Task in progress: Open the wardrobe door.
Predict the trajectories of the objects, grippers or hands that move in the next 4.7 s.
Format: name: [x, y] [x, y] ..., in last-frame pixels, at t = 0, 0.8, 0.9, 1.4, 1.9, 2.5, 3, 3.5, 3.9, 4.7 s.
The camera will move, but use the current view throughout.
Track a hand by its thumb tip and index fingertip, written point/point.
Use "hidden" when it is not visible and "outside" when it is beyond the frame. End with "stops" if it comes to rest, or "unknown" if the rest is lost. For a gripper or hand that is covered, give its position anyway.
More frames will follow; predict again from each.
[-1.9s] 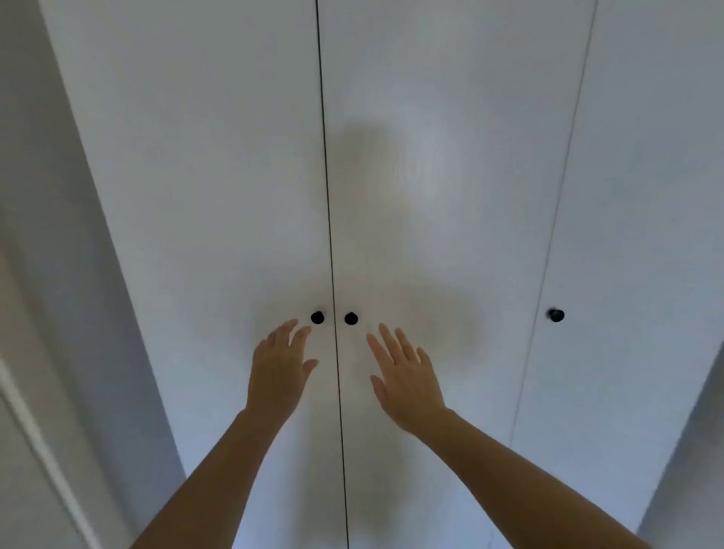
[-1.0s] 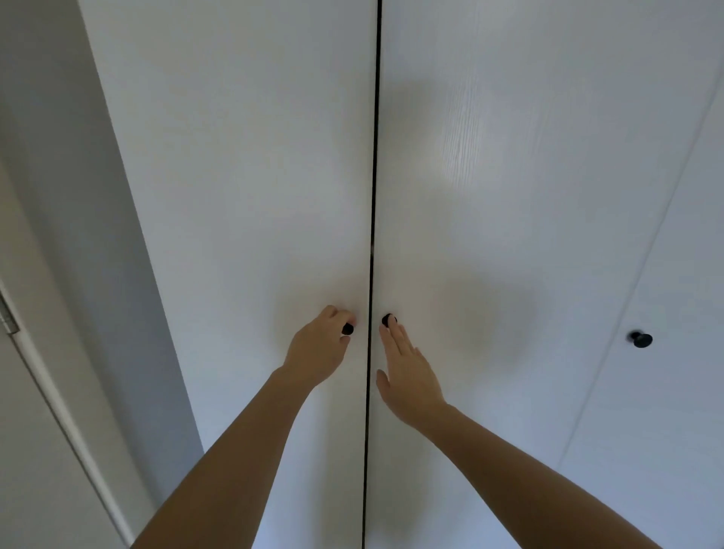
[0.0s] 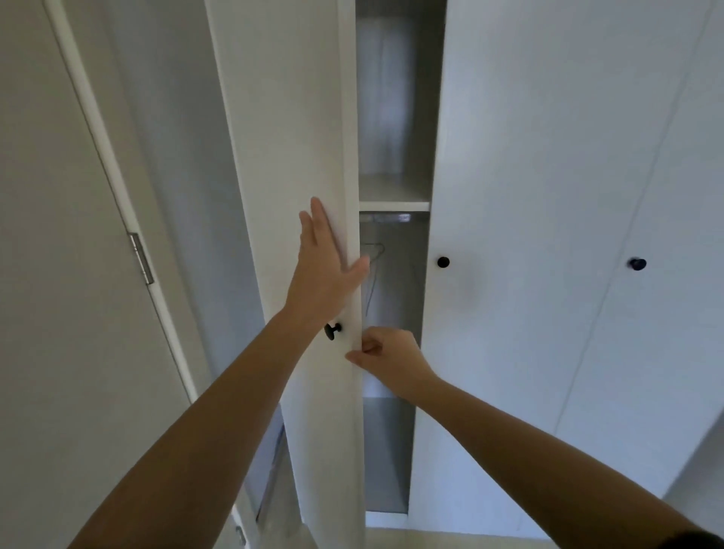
white wardrobe door with black knob: [300, 238] [148, 266] [136, 265] [132, 261] [145, 237] [145, 237] [145, 237] [145, 237] hidden hidden
white wardrobe door with black knob: [527, 238] [527, 238] [527, 238] [527, 238] [527, 238] [527, 238] [528, 223] [573, 235] [622, 246] outside
left hand: [367, 253]/[312, 199] [146, 292]/[140, 297] [125, 289]/[126, 293] [96, 283]/[93, 278] [228, 318]/[191, 263] [402, 261]/[396, 248] [437, 242]/[436, 241] [514, 283]/[509, 291] [612, 312]/[613, 285] outside
right hand: [350, 354]/[358, 357] [155, 398]/[169, 386] [131, 398]/[153, 386] [113, 395]/[147, 375] [337, 341]/[347, 319] [445, 269]/[445, 256] [449, 272]/[440, 266] [506, 330]/[522, 325] [564, 354]/[597, 322] outside

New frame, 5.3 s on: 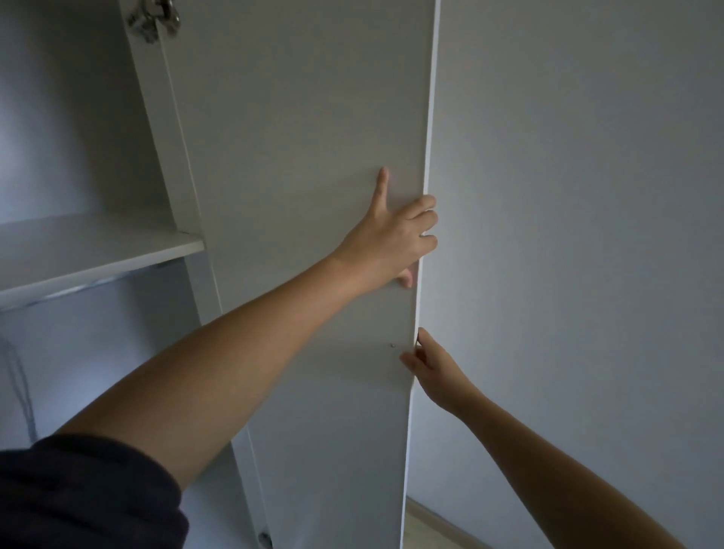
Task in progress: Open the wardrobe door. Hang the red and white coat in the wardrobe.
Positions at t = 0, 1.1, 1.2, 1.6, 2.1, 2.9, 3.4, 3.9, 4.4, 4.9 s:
white wardrobe door with black knob: [315, 238] [569, 532] [569, 532] hidden hidden hidden hidden hidden hidden hidden
left hand: [399, 279]/[406, 235] outside outside outside unknown
right hand: [404, 354]/[398, 347] outside outside unknown

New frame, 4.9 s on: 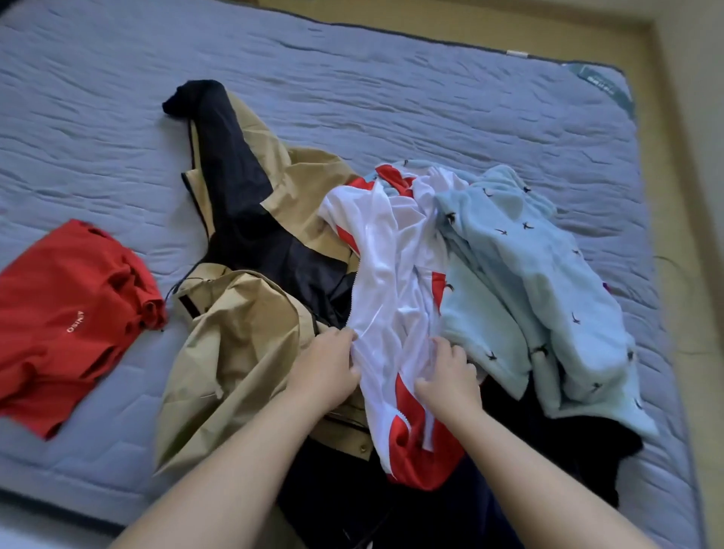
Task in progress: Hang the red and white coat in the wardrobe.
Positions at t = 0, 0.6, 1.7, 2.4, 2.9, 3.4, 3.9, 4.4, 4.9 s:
light blue fleece garment with bird print: [543, 294] [543, 294] [547, 303] [253, 113] [63, 349] [51, 335] stops
red and white zip-up coat: [396, 317] [439, 327] [462, 345] [429, 304] [429, 304] [429, 325] [453, 348] outside hidden
left hand: [351, 359]/[355, 332] [358, 345]/[373, 345] [414, 348]/[424, 337] [237, 35]/[238, 24] [67, 339]/[76, 343] [382, 391]/[353, 362] [374, 406]/[375, 404] outside unknown
right hand: [429, 377]/[432, 343] [511, 392]/[519, 404] [512, 336]/[549, 280] [325, 61]/outside [243, 321]/[232, 279] [466, 424]/[457, 371] [474, 424]/[468, 409] unknown

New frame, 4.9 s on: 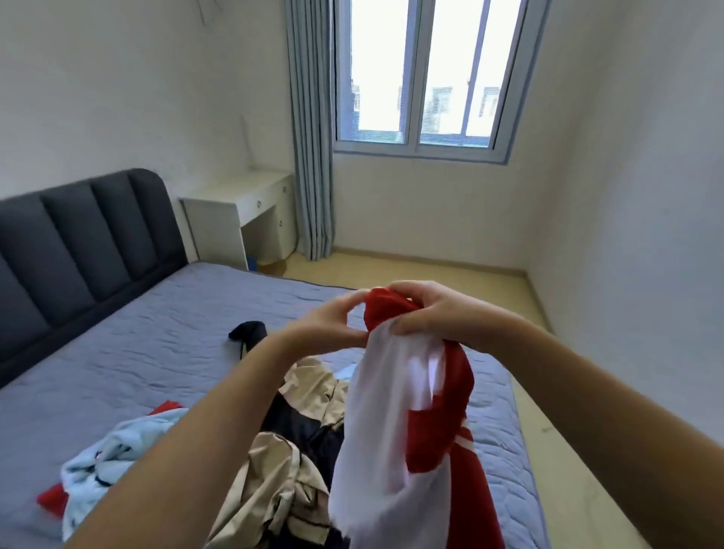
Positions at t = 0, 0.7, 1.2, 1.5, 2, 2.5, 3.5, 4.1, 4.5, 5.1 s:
red and white zip-up coat: [402, 436] [378, 383] [379, 303] [387, 353] [379, 361] [373, 379] [376, 468] [374, 478] [377, 480] [381, 485]
left hand: [384, 342]/[389, 301] [319, 200]/[322, 191] [296, 135]/[287, 140] [305, 237]/[307, 239] [305, 232]/[304, 236] [306, 223]/[307, 233] [348, 517]/[349, 521] outside outside outside
right hand: [393, 329]/[372, 309] [453, 329]/[458, 310] [538, 155]/[523, 157] [491, 257]/[484, 259] [499, 256]/[488, 241] [494, 248]/[492, 246] [404, 521]/[405, 501] outside [406, 547]/outside outside

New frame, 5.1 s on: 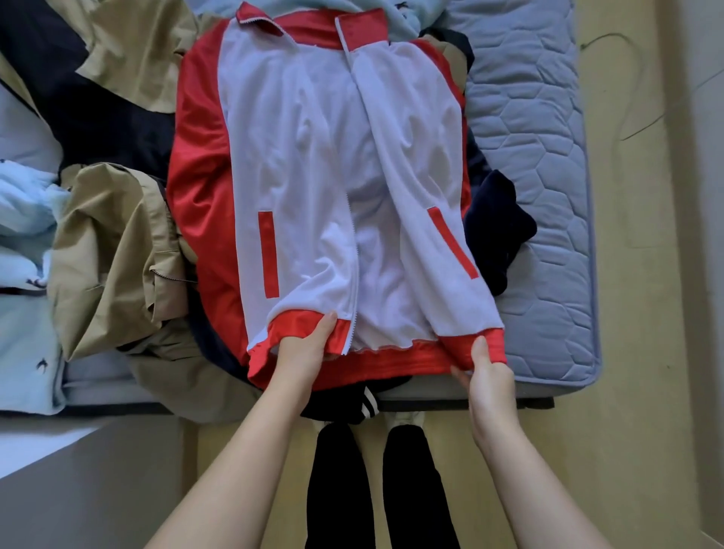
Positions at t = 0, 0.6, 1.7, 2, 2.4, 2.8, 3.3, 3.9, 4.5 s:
left hand: [333, 310]/[324, 311] [342, 323]/[332, 322] [372, 307]/[369, 331] [370, 298]/[374, 322] [372, 297]/[379, 319] [373, 299]/[382, 314] [367, 299]/[368, 329] [361, 313]/[356, 348] [348, 335]/[338, 367]
right hand: [481, 335]/[466, 333] [462, 284]/[446, 289] [392, 331]/[377, 331] [390, 327]/[377, 326] [387, 328]/[378, 327] [385, 321]/[376, 319] [384, 306]/[379, 311] [375, 324]/[373, 310] [395, 271]/[383, 274]

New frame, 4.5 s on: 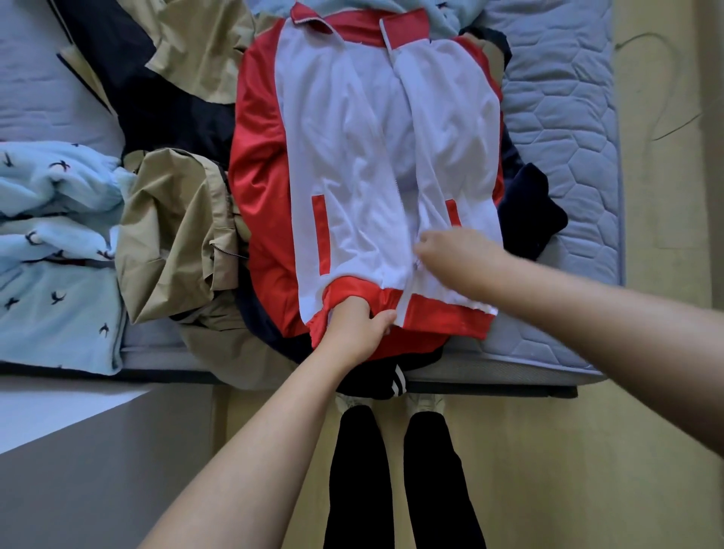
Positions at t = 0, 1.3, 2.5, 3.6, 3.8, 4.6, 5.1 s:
red and white zip-up coat: [373, 181] [376, 172] [373, 198] [396, 206] [396, 204] [369, 236] [378, 239]
left hand: [390, 309]/[381, 335] [407, 178]/[394, 187] [382, 220]/[371, 227] [398, 86]/[406, 94] [392, 66]/[402, 78] [319, 153]/[339, 162] [330, 160]/[349, 170]
right hand: [437, 251]/[424, 254] [432, 139]/[420, 141] [457, 119]/[436, 120] [485, 182]/[459, 180] [435, 149]/[443, 170] [437, 197]/[439, 162] [451, 169]/[453, 166]

